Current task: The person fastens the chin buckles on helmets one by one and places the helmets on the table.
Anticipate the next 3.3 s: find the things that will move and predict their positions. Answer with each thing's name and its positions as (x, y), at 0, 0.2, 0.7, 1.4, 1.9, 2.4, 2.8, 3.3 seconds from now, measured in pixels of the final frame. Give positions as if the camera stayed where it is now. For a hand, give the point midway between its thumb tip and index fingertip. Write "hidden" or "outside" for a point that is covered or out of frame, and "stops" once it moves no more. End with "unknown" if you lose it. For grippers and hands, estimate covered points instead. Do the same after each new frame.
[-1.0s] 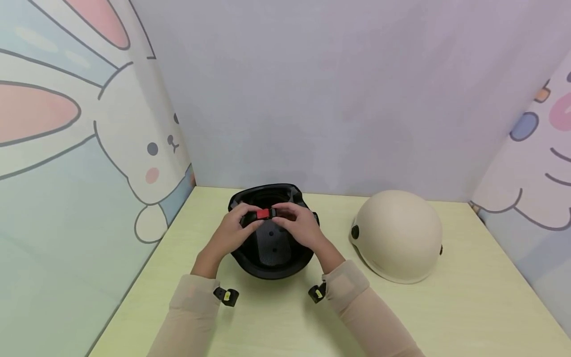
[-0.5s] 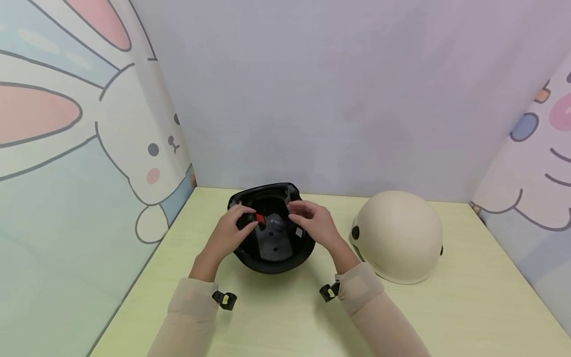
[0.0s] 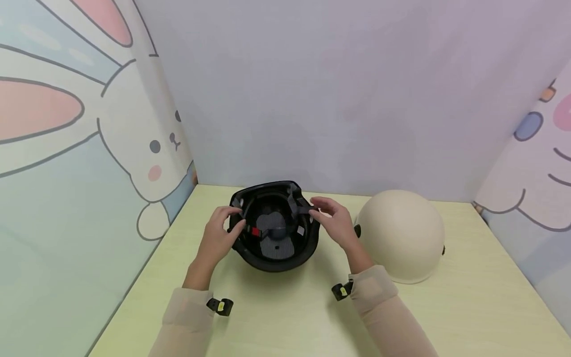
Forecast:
black helmet: (274, 227) (274, 227) (274, 227) (285, 224) (291, 225) (295, 227) stops
left hand: (240, 218) (236, 221) (239, 231) (258, 239) (272, 246) (280, 249) stops
right hand: (311, 207) (316, 206) (315, 215) (324, 207) (322, 203) (317, 205) (328, 207) (333, 209)

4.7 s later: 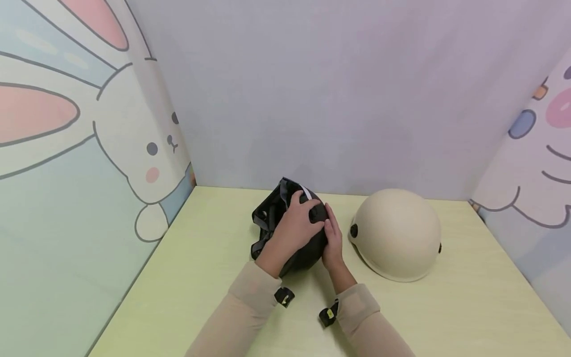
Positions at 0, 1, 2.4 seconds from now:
black helmet: (292, 229) (304, 227) (286, 226)
left hand: (323, 213) (288, 203) (287, 201)
right hand: (328, 212) (326, 199) (315, 205)

